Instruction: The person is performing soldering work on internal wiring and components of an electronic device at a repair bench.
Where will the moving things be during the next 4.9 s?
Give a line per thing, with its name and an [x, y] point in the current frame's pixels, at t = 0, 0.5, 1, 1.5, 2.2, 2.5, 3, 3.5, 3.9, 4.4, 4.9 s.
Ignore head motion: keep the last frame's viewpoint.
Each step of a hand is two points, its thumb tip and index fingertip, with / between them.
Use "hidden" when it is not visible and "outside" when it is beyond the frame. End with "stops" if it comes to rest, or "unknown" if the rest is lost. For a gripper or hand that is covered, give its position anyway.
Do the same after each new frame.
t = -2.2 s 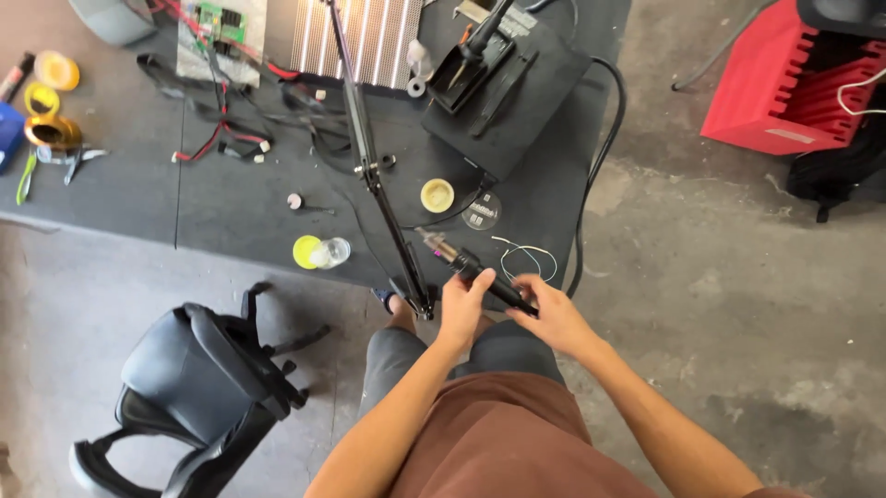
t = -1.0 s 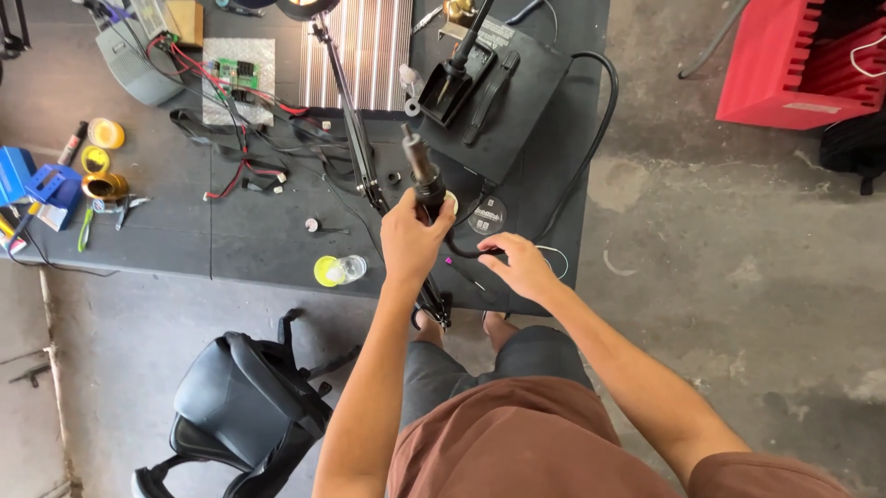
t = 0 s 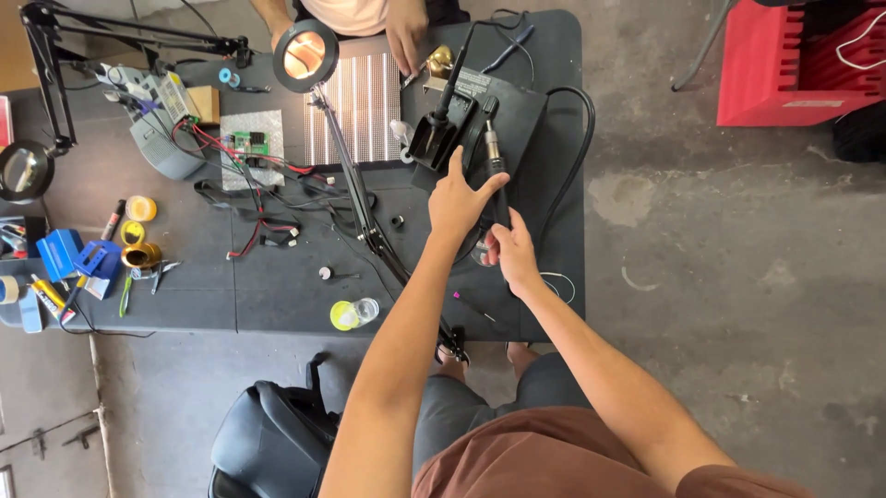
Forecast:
left hand: [508, 173]/[459, 151] [478, 149]/[467, 144] [478, 148]/[465, 145] [472, 143]/[464, 145] [486, 137]/[471, 142] [485, 136]/[469, 141] [487, 134]/[471, 140] [483, 144]/[472, 130] [503, 142]/[475, 117] [503, 139]/[482, 120] [503, 148]/[475, 124]
right hand: [495, 226]/[496, 206] [505, 228]/[508, 209] [503, 221]/[514, 199] [494, 215]/[508, 184] [498, 206]/[508, 182] [496, 208]/[509, 182] [494, 204]/[507, 176] [485, 202]/[508, 173] [497, 197]/[508, 175] [509, 192]/[513, 176] [505, 195]/[520, 174]

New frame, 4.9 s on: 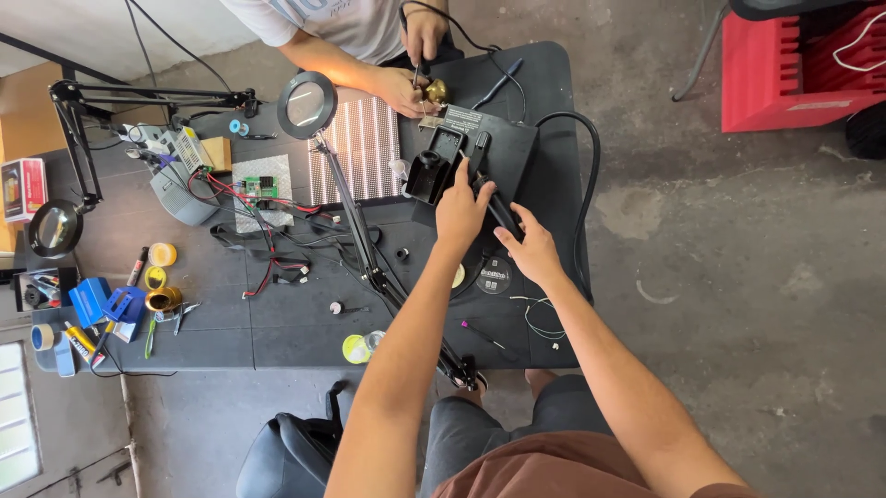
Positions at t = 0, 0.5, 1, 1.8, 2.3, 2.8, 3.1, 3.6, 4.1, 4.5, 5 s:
hot air gun with black hose: [493, 201] [489, 195] [491, 195] [492, 197] [493, 196] [492, 196] [494, 196] [492, 201] [512, 234] [496, 316] [518, 320]
left hand: [492, 185]/[465, 163] [441, 180]/[403, 176] [442, 199]/[410, 193] [445, 199]/[415, 196] [442, 198]/[414, 197] [443, 202]/[403, 192] [443, 207]/[404, 196] [440, 205]/[403, 192] [484, 242]/[475, 250] [508, 324]/[492, 335] [472, 307]/[467, 292]
right hand: [499, 229]/[513, 206] [500, 230]/[516, 210] [495, 233]/[509, 213] [486, 240]/[498, 220] [487, 248]/[503, 226] [492, 255]/[509, 230] [497, 252]/[512, 228] [497, 248]/[504, 234] [523, 285]/[526, 272] [512, 359]/[519, 331] [532, 354]/[536, 341]

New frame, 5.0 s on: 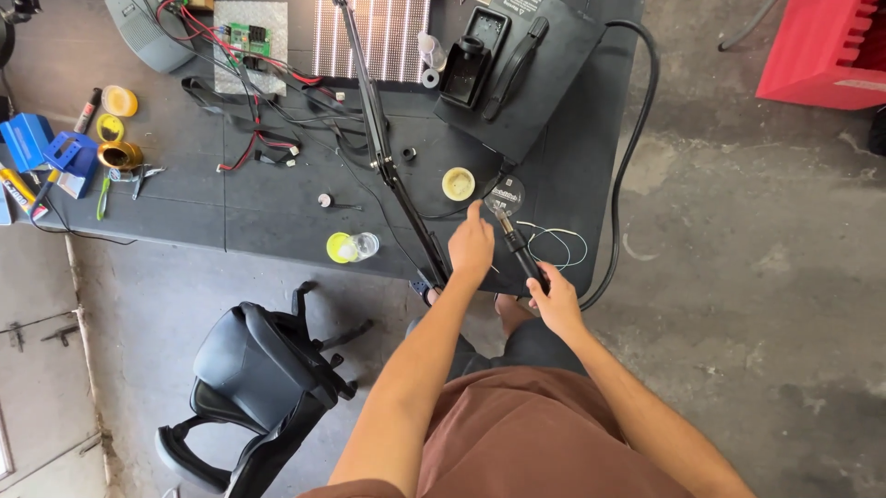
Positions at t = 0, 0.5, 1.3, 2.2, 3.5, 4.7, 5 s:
hot air gun with black hose: [518, 246] [506, 225] [485, 193] [485, 188] [485, 188] [485, 188] hidden
small screwdriver with purple cap: [493, 267] [493, 267] [493, 267] [493, 267] [410, 299] [110, 301] [50, 310]
thin black soldering iron cable: [450, 213] [471, 204] [473, 204] [442, 208] stops
left hand: [481, 222]/[478, 205] [479, 207]/[475, 207] [476, 207]/[475, 212] [481, 232]/[471, 229] [215, 483]/[228, 481] [94, 321]/[109, 325] [14, 317]/[30, 324]
right hand: [533, 280]/[538, 269] [518, 258]/[526, 242] [491, 225]/[501, 203] [510, 234]/[519, 218] [414, 322]/[414, 318] [77, 310]/[87, 305] outside/[3, 315]

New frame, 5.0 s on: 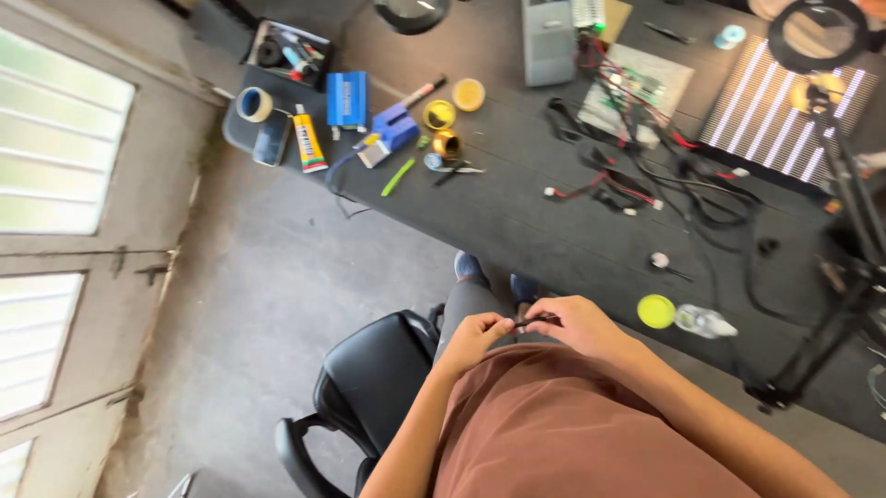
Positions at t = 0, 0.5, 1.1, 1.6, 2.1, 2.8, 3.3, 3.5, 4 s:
small screwdriver with purple cap: [526, 322] [299, 161] [276, 110] [264, 62] [273, 52] stops
left hand: [511, 323]/[513, 333] [288, 148]/[301, 156] [263, 94]/[265, 101] [247, 47]/[249, 47] [267, 45]/[255, 31] [291, 101]/[291, 106] [282, 89]/[281, 98] [259, 82]/[263, 80] [228, 59]/[229, 54]
right hand: [527, 328]/[525, 321] [520, 278]/[523, 300] [469, 298]/[473, 316] [439, 290]/[440, 305] [429, 281]/[432, 298] [439, 287]/[444, 304] [435, 289]/[438, 305] [440, 297]/[443, 311] [439, 299]/[444, 314]

